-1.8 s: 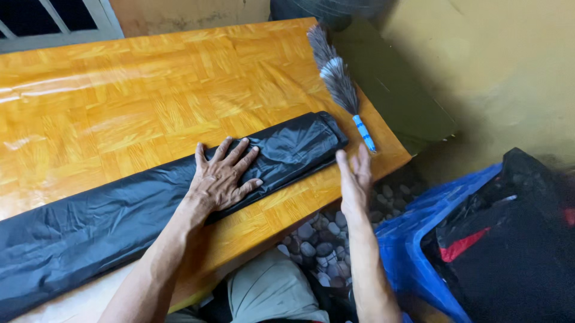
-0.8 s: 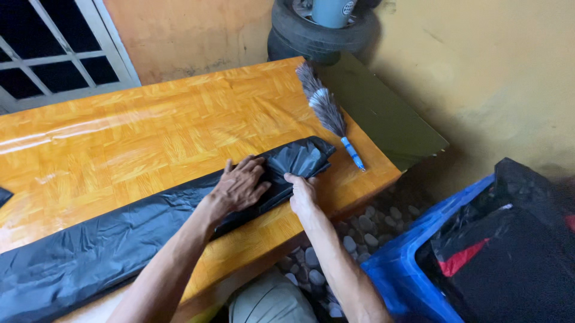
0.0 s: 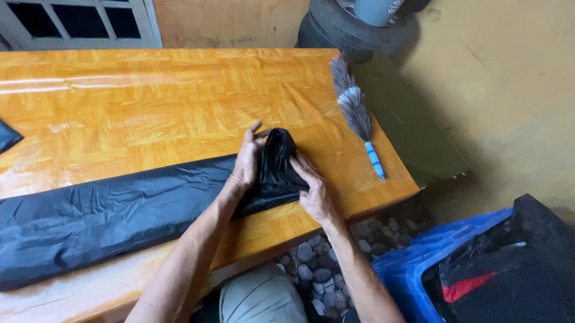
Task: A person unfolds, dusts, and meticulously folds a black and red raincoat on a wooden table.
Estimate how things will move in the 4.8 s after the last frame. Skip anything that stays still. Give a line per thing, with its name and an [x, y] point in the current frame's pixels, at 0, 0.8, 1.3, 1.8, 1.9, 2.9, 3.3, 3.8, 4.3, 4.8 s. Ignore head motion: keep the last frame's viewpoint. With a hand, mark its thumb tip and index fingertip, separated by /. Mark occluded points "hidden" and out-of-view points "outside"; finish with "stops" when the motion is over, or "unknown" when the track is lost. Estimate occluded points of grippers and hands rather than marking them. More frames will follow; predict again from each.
black and red folded raincoat: [130, 208] [119, 214] [126, 210] [130, 207] [127, 209] [141, 203] [145, 204] [131, 207] [126, 210] [125, 208]
left hand: [266, 150]/[263, 129] [265, 140]/[273, 135] [263, 152]/[267, 132] [267, 156]/[276, 141] [266, 156]/[276, 140] [276, 175]/[273, 161] [283, 191]/[272, 161] [277, 199]/[268, 164] [264, 196]/[257, 167] [262, 193]/[263, 169]
right hand: [306, 193]/[290, 159] [263, 164]/[271, 146] [263, 171]/[267, 145] [270, 172]/[274, 144] [268, 174]/[271, 144] [283, 179]/[290, 142] [310, 192]/[311, 180] [267, 168]/[275, 150] [262, 173]/[261, 154] [266, 176]/[261, 154]

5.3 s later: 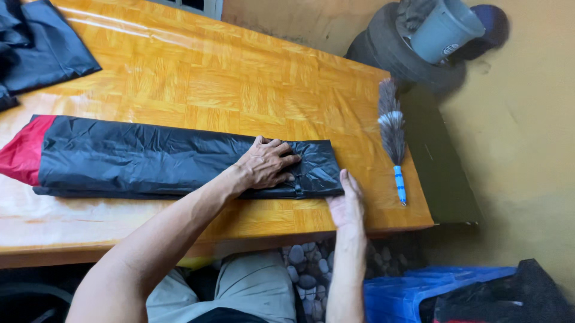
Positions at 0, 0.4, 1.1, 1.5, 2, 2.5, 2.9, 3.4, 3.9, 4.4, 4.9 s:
black and red folded raincoat: [171, 161] [171, 161] [170, 161] [167, 162] [166, 162] [158, 160] stops
left hand: [292, 183]/[298, 163] [292, 184]/[299, 162] [284, 178]/[301, 148] [286, 179]/[299, 162] [287, 179]/[286, 160] [269, 151]/[271, 152] [270, 151]/[263, 126] [261, 147]/[265, 134] [256, 145]/[257, 122] [267, 173]/[260, 146] [259, 168]/[262, 144]
right hand: [341, 171]/[342, 168] [301, 175]/[329, 174] [299, 187]/[343, 171] [302, 188]/[331, 164] [305, 185]/[301, 177] [283, 197]/[279, 195] [281, 215]/[265, 219] [277, 153]/[278, 133] [266, 157]/[269, 137] [268, 157]/[273, 135] [280, 161]/[278, 147]

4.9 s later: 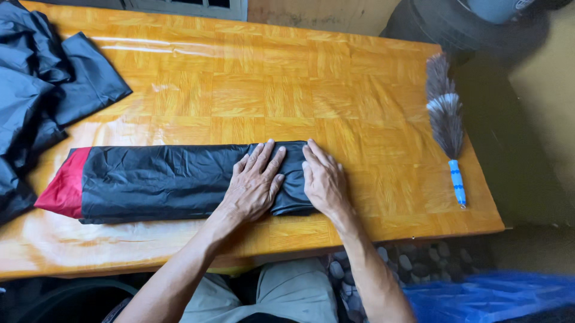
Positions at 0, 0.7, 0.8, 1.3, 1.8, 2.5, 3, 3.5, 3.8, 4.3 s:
left hand: [282, 181]/[284, 153] [281, 183]/[282, 154] [281, 183]/[283, 154] [281, 183]/[280, 153] [279, 182]/[274, 153] [285, 197]/[274, 156] [296, 218]/[267, 154] [295, 213]/[274, 152] [288, 205]/[275, 156] [291, 204]/[279, 161]
right hand: [306, 170]/[304, 153] [296, 130]/[299, 140] [289, 126]/[296, 138] [294, 132]/[291, 134] [276, 145]/[284, 140] [267, 161]/[274, 140] [269, 164]/[269, 141] [269, 164]/[268, 142] [274, 166]/[268, 139] [293, 164]/[296, 149]

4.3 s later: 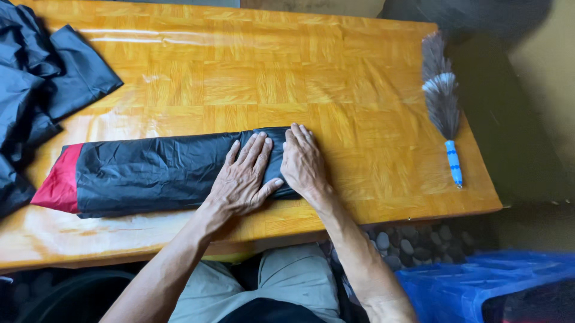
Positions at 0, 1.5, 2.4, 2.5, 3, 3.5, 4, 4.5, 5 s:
black and red folded raincoat: [180, 172] [199, 172] [199, 166] [203, 167] [238, 162] [203, 163] [201, 169] [205, 169] [198, 168]
left hand: [284, 189]/[271, 147] [189, 192]/[170, 197] [189, 172]/[176, 175] [186, 176]/[182, 178] [210, 186]/[209, 175] [184, 166]/[168, 163] [130, 169]/[9, 212] [181, 151]/[183, 148] [168, 203]/[136, 216]
right hand: [286, 150]/[289, 135] [264, 140]/[265, 135] stops

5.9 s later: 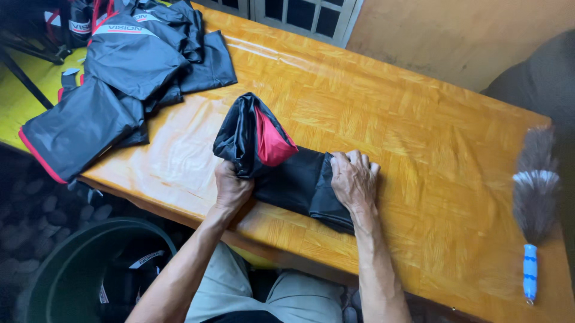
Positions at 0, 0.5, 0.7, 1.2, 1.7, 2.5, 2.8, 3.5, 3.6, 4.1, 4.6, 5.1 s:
black and red folded raincoat: [280, 170] [305, 181] [306, 179] [314, 186] [316, 183] [315, 184] [312, 186] [311, 184] [313, 183] [313, 182] [310, 177] [292, 174]
left hand: [250, 174]/[250, 176] [256, 195]/[274, 169] [248, 190]/[276, 176] [313, 167]/[328, 172] [319, 196]/[327, 167] [314, 210]/[331, 168] [318, 242]/[329, 162] [328, 211]/[332, 171] [327, 209]/[331, 172] [325, 202]/[328, 171] [316, 198]/[326, 166] [295, 201]/[305, 176]
right hand: [333, 165]/[335, 162] [333, 168]/[333, 164] [333, 169]/[334, 165] [339, 170]/[335, 167] [363, 160]/[353, 159] [338, 164]/[335, 156] [334, 166]/[333, 159] [333, 170]/[331, 160] [337, 165]/[337, 149] [387, 172]/[376, 166] [390, 153]/[339, 147] [361, 150]/[324, 151]

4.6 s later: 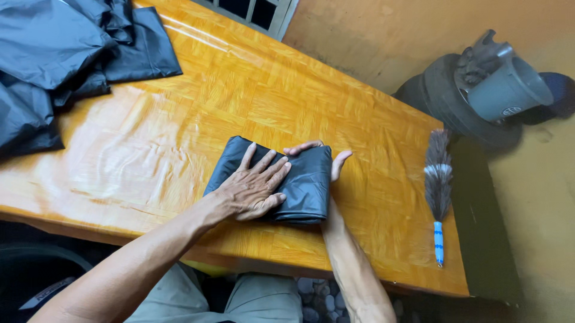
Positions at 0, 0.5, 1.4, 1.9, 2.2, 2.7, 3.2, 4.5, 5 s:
black and red folded raincoat: [277, 182] [257, 180] [238, 184] [233, 184] [235, 188] [247, 181] [290, 182] [310, 108] [307, 112]
left hand: [284, 204]/[290, 170] [261, 208]/[271, 182] [239, 216]/[250, 198] [251, 228]/[238, 222] [222, 179]/[190, 159] [256, 183]/[240, 172] [273, 202]/[265, 175] [306, 130]/[298, 114] [302, 133]/[292, 123]
right hand: [351, 159]/[304, 152] [327, 157]/[287, 155] [225, 136]/[246, 153] [206, 136]/[228, 148] [209, 137]/[231, 145] [283, 126]/[284, 132] [297, 183]/[316, 171] [283, 104]/[303, 105] [271, 103]/[289, 100]

